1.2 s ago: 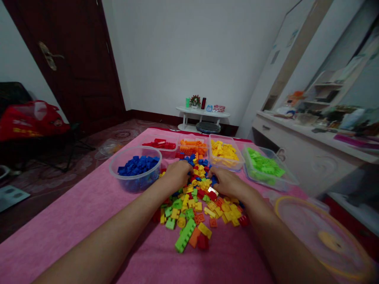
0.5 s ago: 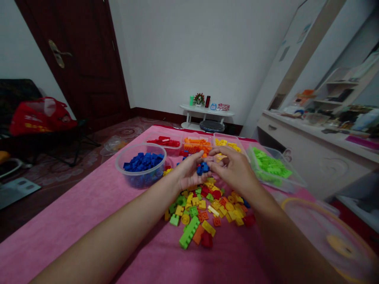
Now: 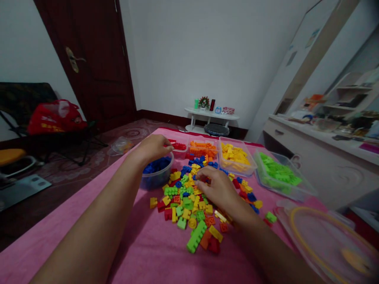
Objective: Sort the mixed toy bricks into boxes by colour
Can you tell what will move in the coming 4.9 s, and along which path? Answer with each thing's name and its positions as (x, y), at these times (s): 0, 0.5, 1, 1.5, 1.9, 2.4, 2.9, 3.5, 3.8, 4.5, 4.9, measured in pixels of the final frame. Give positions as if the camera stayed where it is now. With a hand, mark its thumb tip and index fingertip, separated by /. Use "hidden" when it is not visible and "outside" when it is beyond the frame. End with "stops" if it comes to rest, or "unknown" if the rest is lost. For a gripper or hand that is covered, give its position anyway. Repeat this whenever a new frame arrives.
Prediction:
handful of red bricks: hidden hidden hidden hidden hidden hidden hidden hidden hidden (214, 164) (200, 162)
left hand: (173, 148)/(172, 149) (183, 144)/(182, 145) (185, 144)/(184, 148) (193, 149)/(192, 152) (200, 174)/(201, 176) (193, 189)/(199, 193) (209, 165)/(212, 162) (215, 164)/(217, 162) (217, 161)/(218, 162) (216, 152)/(224, 164) (207, 154)/(210, 156)
right hand: (199, 181)/(196, 179) (174, 182)/(177, 175) (175, 191)/(181, 187) (190, 190)/(191, 191) (234, 189)/(233, 189) (232, 199)/(229, 196) (229, 206)/(229, 199) (239, 181)/(239, 178) (233, 191)/(229, 186) (223, 165)/(223, 155) (220, 190)/(219, 187)

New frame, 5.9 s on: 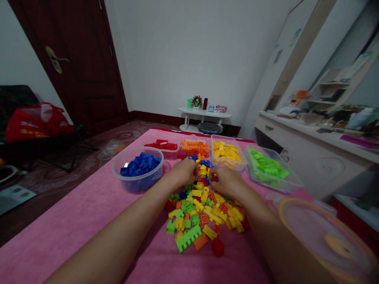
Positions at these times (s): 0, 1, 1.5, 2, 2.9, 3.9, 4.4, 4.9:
handful of red bricks: hidden (201, 170) (188, 148) (170, 141) hidden hidden hidden hidden
left hand: (195, 178)/(197, 178) (208, 161)/(212, 162) (192, 140)/(194, 140) (181, 129)/(177, 127) (206, 143)/(208, 142) (183, 174)/(186, 172) stops
right hand: (213, 182)/(211, 180) (212, 164)/(209, 157) (218, 153)/(217, 146) (213, 156)/(211, 152) (157, 218)/(149, 218) unknown

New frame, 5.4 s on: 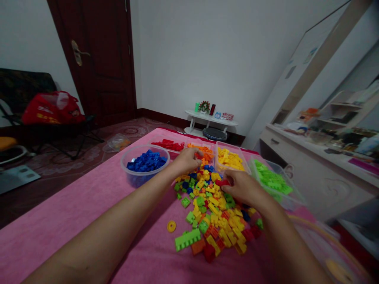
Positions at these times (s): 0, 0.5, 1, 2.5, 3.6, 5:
handful of red bricks: (198, 155) (203, 172) (196, 163) (179, 143) (181, 145) hidden
left hand: (200, 164)/(203, 158) (210, 158)/(213, 169) (202, 156)/(203, 157) (187, 134)/(187, 134) (189, 136)/(189, 135) (183, 175)/(184, 170)
right hand: (224, 187)/(225, 184) (220, 178)/(216, 173) (193, 225)/(187, 198) (192, 157)/(198, 165) (185, 172)/(183, 172) (205, 191)/(198, 187)

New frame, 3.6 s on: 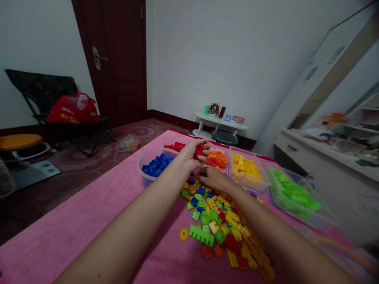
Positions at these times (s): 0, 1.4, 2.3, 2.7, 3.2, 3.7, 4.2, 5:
handful of red bricks: (199, 151) hidden (214, 179) (219, 177) (199, 151) (203, 155) (221, 171) (185, 147)
left hand: (208, 142)/(208, 141) (199, 182)/(199, 176) (217, 193)/(219, 189) (229, 161)/(233, 172) (207, 141)/(207, 142) (211, 144)/(214, 144) (232, 157)/(234, 168) (195, 135)/(188, 136)
right hand: (199, 178)/(197, 178) (222, 201)/(214, 196) (229, 201)/(231, 197) (235, 172)/(233, 171) (194, 181)/(190, 178) unknown

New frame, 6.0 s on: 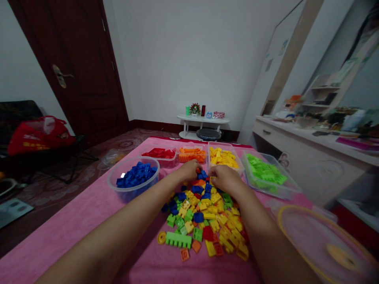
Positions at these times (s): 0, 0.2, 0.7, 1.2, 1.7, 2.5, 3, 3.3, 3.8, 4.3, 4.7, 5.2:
handful of yellow bricks: hidden (213, 171) (216, 153) (208, 160) (203, 170) (225, 147) hidden hidden hidden hidden hidden hidden
left hand: (197, 176)/(202, 173) (190, 174)/(197, 178) (184, 185)/(185, 177) (188, 172)/(185, 173) (205, 165)/(208, 166) (201, 155)/(200, 147) (220, 210)/(225, 202) (210, 211)/(222, 206) (198, 190)/(203, 186) (192, 183)/(193, 180) (197, 161)/(194, 158) (203, 173)/(200, 164)
right hand: (215, 179)/(209, 177) (215, 173)/(209, 171) (221, 150)/(221, 150) (211, 160)/(212, 159) (209, 158)/(202, 162) (241, 136)/(229, 138) (237, 141)/(231, 142) (228, 146)/(224, 147) (215, 184)/(213, 181) (210, 213)/(205, 204) (201, 160)/(198, 163) (195, 160)/(190, 166)

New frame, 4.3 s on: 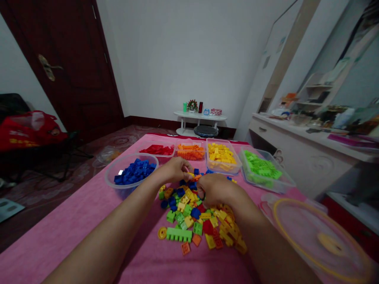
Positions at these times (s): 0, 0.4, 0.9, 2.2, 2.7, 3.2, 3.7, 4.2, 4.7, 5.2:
handful of yellow bricks: hidden (198, 163) (194, 166) (229, 152) hidden hidden hidden hidden hidden hidden
left hand: (192, 179)/(192, 176) (197, 157)/(194, 154) (202, 169)/(199, 160) (183, 204)/(189, 197) (174, 187)/(180, 184) (184, 177)/(188, 171) (185, 185)/(187, 180) (190, 173)/(192, 169) (190, 149)/(196, 156) (162, 165)/(160, 161)
right hand: (210, 208)/(205, 200) (200, 157)/(198, 159) (195, 156)/(190, 162) (235, 139)/(228, 142) (198, 185)/(192, 182) (204, 176)/(204, 179) (207, 169)/(207, 171) (202, 164)/(202, 165) (196, 161)/(194, 160) (177, 191)/(169, 185)

